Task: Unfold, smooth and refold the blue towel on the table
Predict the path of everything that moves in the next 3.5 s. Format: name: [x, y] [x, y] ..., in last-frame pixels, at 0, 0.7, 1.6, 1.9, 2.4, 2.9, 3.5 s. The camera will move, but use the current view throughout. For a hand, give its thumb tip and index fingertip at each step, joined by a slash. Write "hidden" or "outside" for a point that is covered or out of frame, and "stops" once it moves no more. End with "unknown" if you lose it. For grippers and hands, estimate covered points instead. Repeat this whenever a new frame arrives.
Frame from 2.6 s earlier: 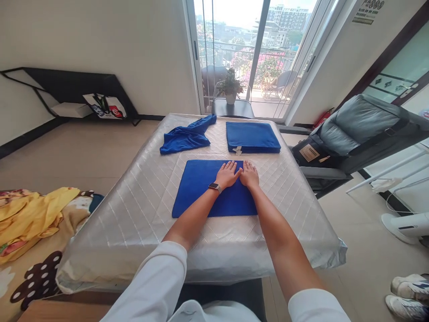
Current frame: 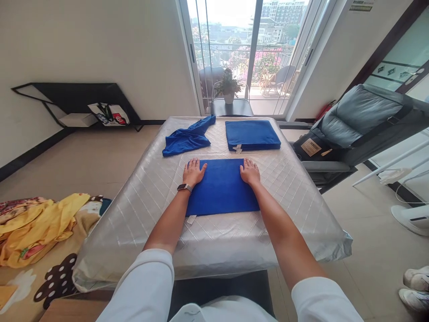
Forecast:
left hand: [205, 164]/[198, 159] [206, 164]/[199, 159] [235, 165]/[234, 159] [247, 171]/[249, 165] [205, 171]/[200, 164] [188, 166]/[189, 164] [189, 160]/[187, 164]
right hand: [241, 166]/[245, 159] [242, 166]/[245, 159] [241, 172]/[245, 163] [242, 175]/[244, 164] [241, 171]/[244, 163] [242, 171]/[246, 163] [251, 157]/[252, 159]

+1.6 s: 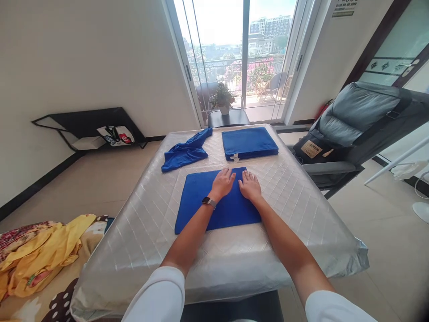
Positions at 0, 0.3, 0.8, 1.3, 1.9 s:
left hand: [232, 176]/[231, 169] [246, 180]/[247, 173] [203, 184]/[198, 177] [185, 180]/[187, 178] [187, 173]/[186, 178]
right hand: [240, 181]/[243, 172] [241, 184]/[242, 173] [240, 180]/[242, 172] [241, 180]/[244, 172] [249, 166]/[250, 167]

